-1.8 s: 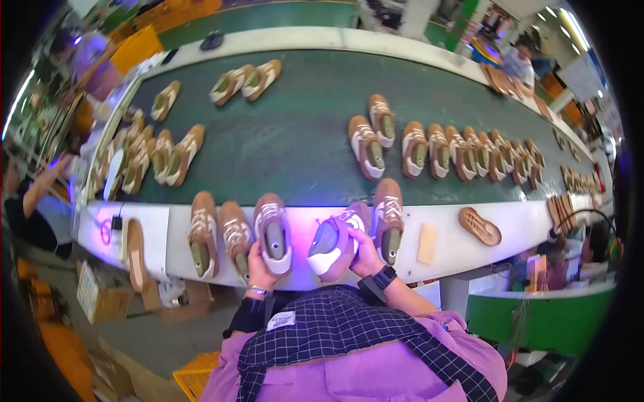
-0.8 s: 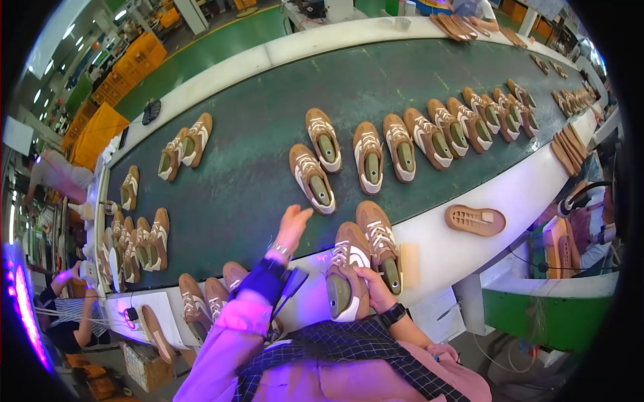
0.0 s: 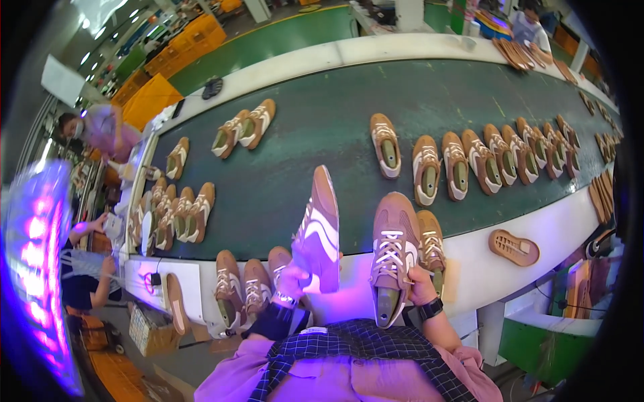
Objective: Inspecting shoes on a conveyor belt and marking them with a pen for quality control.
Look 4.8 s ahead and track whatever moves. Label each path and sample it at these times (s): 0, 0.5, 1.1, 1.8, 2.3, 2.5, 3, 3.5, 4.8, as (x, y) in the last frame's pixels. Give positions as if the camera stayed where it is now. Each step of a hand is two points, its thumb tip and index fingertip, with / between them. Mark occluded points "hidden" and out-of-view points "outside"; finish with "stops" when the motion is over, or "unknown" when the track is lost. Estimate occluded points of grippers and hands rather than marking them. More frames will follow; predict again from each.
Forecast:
brown sneaker with white trim: (393, 256) (284, 327) (297, 341) (323, 329) (326, 323) (328, 326) (377, 320) (415, 317) (415, 317)
brown sneaker with white trim: (320, 229) (273, 297) (273, 281) (280, 277) (288, 274) (285, 275) (302, 286) (314, 290) (309, 288)
brown sneaker with white trim: (385, 145) (385, 145) (385, 145) (385, 145) (385, 145) (385, 145) (385, 145) (385, 145) (372, 278)
left hand: (302, 274)/(315, 244) (257, 329)/(261, 277) (263, 279)/(273, 262) (267, 272)/(279, 261) (273, 271)/(285, 262) (273, 271)/(284, 261) (288, 275)/(305, 264) (298, 281)/(313, 271) (298, 309)/(324, 277)
right hand: (410, 270)/(391, 253) (362, 286)/(335, 270) (384, 272)/(374, 253) (390, 274)/(381, 261) (392, 274)/(381, 263) (393, 273)/(382, 267) (413, 275)/(406, 266) (406, 190)/(414, 184) (390, 329)/(393, 283)

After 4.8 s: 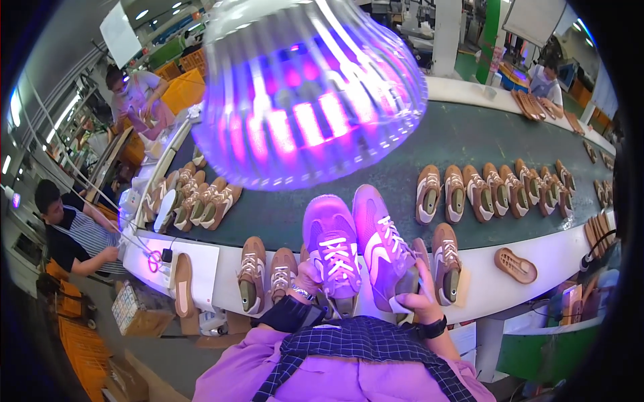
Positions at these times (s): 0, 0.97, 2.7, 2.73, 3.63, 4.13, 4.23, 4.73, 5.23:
brown sneaker with white trim: (333, 253) (322, 249) (322, 251) (322, 251) (272, 205) stops
brown sneaker with white trim: (386, 251) (406, 247) (418, 251) (418, 251) (389, 232) (367, 139) stops
brown sneaker with white trim: (428, 193) (428, 193) (428, 193) (428, 193) (428, 193) (428, 193) (432, 185) (412, 203) (336, 261)
brown sneaker with white trim: (454, 193) (454, 193) (454, 193) (454, 193) (454, 193) (454, 193) (454, 193) (454, 193) (442, 199)
left hand: (318, 275)/(343, 251) (308, 266)/(323, 241) (312, 250)/(320, 244) (312, 250)/(320, 243) (290, 240)/(289, 238) (335, 256)/(338, 255) (340, 258)/(342, 257) (355, 243)/(356, 239) (311, 261)/(330, 258)
right hand: (399, 296)/(402, 260) (418, 253)/(405, 242) (422, 256)/(419, 245) (423, 256)/(419, 245) (404, 225)/(387, 221) (392, 184)/(395, 183) (411, 198)/(419, 195) (404, 220)/(398, 220) (433, 213)/(447, 211)

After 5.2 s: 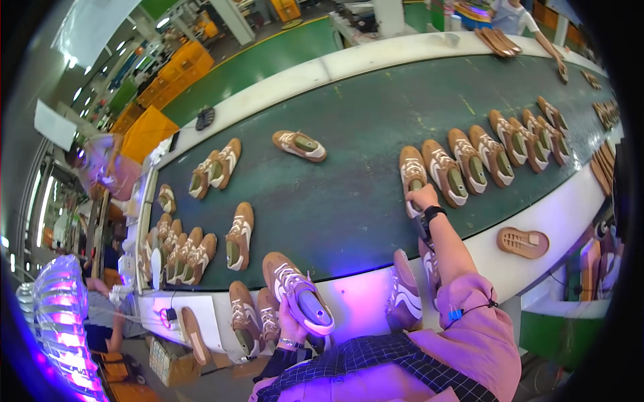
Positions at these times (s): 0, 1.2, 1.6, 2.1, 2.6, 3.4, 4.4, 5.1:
brown sneaker with white trim: (297, 292) (299, 296) (311, 302) (307, 313) (294, 298) (300, 296) (299, 299) (277, 257)
brown sneaker with white trim: (414, 179) (323, 326) (346, 315) (369, 296) (396, 278) (398, 278) (408, 279) (410, 298)
left hand: (281, 293)/(301, 282) (298, 310)/(317, 289) (296, 313)/(315, 297) (291, 315)/(307, 285) (276, 293)/(289, 278) (283, 292)/(296, 278) (286, 293)/(298, 280) (268, 258)/(289, 242)
right hand: (410, 196)/(427, 187) (360, 336)/(353, 297) (373, 320)/(351, 300) (397, 299)/(370, 273) (406, 280)/(401, 260) (405, 283)/(402, 265) (410, 285)/(407, 268) (426, 288)/(414, 274)

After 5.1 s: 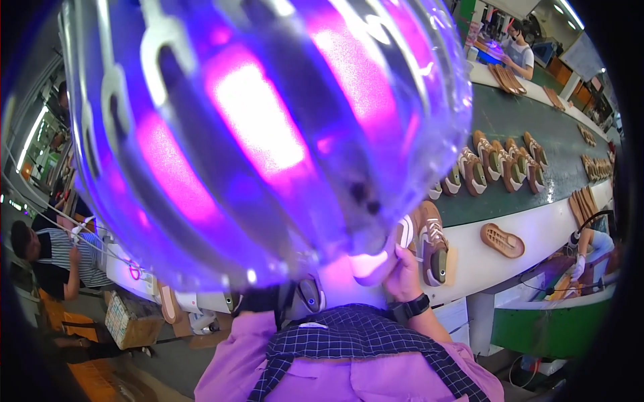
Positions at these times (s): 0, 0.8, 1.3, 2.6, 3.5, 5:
brown sneaker with white trim: (261, 204) (241, 179) stops
brown sneaker with white trim: (384, 251) (325, 113) (341, 114) stops
brown sneaker with white trim: (422, 173) (422, 173) (416, 170) (334, 238) (317, 262) (313, 230)
brown sneaker with white trim: (450, 179) (450, 179) (450, 179) (432, 175) (375, 244) (404, 225)
left hand: (260, 206)/(281, 196) (291, 231)/(292, 228) (332, 233)/(335, 233) (323, 243)/(344, 247) (304, 255)/(330, 241) (300, 232)/(309, 222)
right hand: (398, 246)/(388, 235) (345, 117)/(337, 121) (415, 176)/(425, 172) (431, 186)/(437, 183) (391, 275)/(396, 233) (413, 225)/(406, 215)

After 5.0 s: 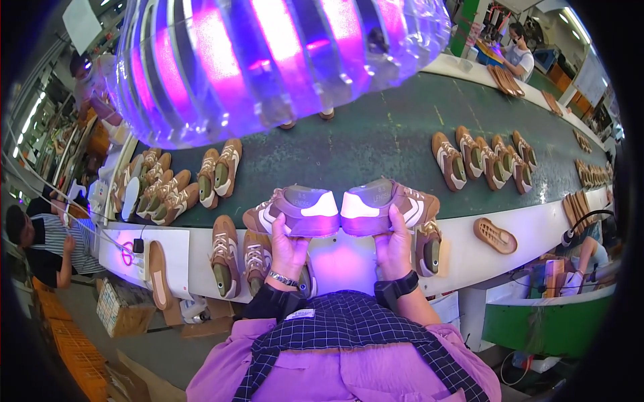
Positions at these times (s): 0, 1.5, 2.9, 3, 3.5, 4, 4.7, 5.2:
brown sneaker with white trim: (294, 212) (310, 219) (277, 172) stops
brown sneaker with white trim: (387, 208) (388, 218) (341, 100) stops
brown sneaker with white trim: (448, 161) (448, 161) (440, 160) (438, 163) (378, 181) (350, 213) (341, 226) (304, 232)
brown sneaker with white trim: (469, 152) (469, 152) (469, 152) (469, 152) (469, 152) (457, 161) (428, 201) (366, 213)
left hand: (280, 213)/(291, 204) (281, 205)/(291, 194) (346, 218)/(347, 219) (356, 211)/(356, 212) (364, 181)/(372, 178) (333, 218)/(339, 214) (322, 244)/(359, 217) (283, 254)/(313, 221)
right hand: (395, 208)/(389, 197) (399, 216)/(396, 205) (442, 174)/(451, 171) (439, 177)/(448, 174) (444, 165)/(442, 157) (455, 170)/(459, 170) (451, 237)/(425, 199) (398, 257)/(386, 214)

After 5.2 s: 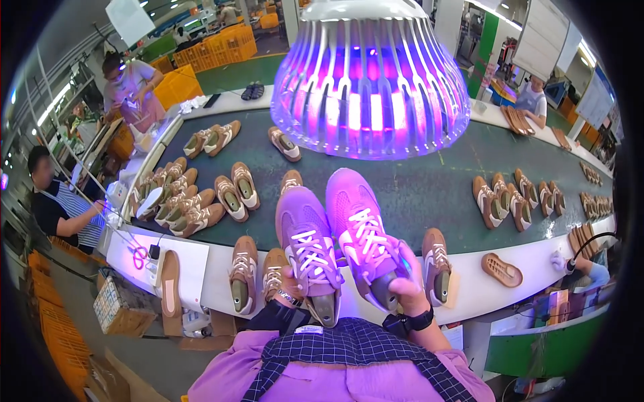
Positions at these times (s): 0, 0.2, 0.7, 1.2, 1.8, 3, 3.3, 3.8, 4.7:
brown sneaker with white trim: (309, 253) (316, 256) (334, 259) (349, 259) (357, 266) (322, 262) (313, 255) (328, 242) (329, 244)
brown sneaker with white trim: (366, 237) (367, 256) (380, 262) (378, 275) hidden (376, 274) (380, 268) (411, 245) (411, 250)
left hand: (288, 271)/(319, 245) (296, 272)/(322, 247) (315, 278)/(334, 255) (323, 278)/(346, 254) (333, 290)/(347, 259) (301, 272)/(321, 258) (296, 257)/(306, 242) (303, 246)/(311, 238) (305, 249)/(314, 243)
right hand: (393, 278)/(386, 240) (386, 273)/(368, 252) (396, 275)/(379, 260) (378, 269)/(390, 258) (354, 246)/(362, 234) (370, 284)/(380, 276) (385, 266)/(382, 261) (424, 245)/(418, 239) (422, 253)/(416, 245)

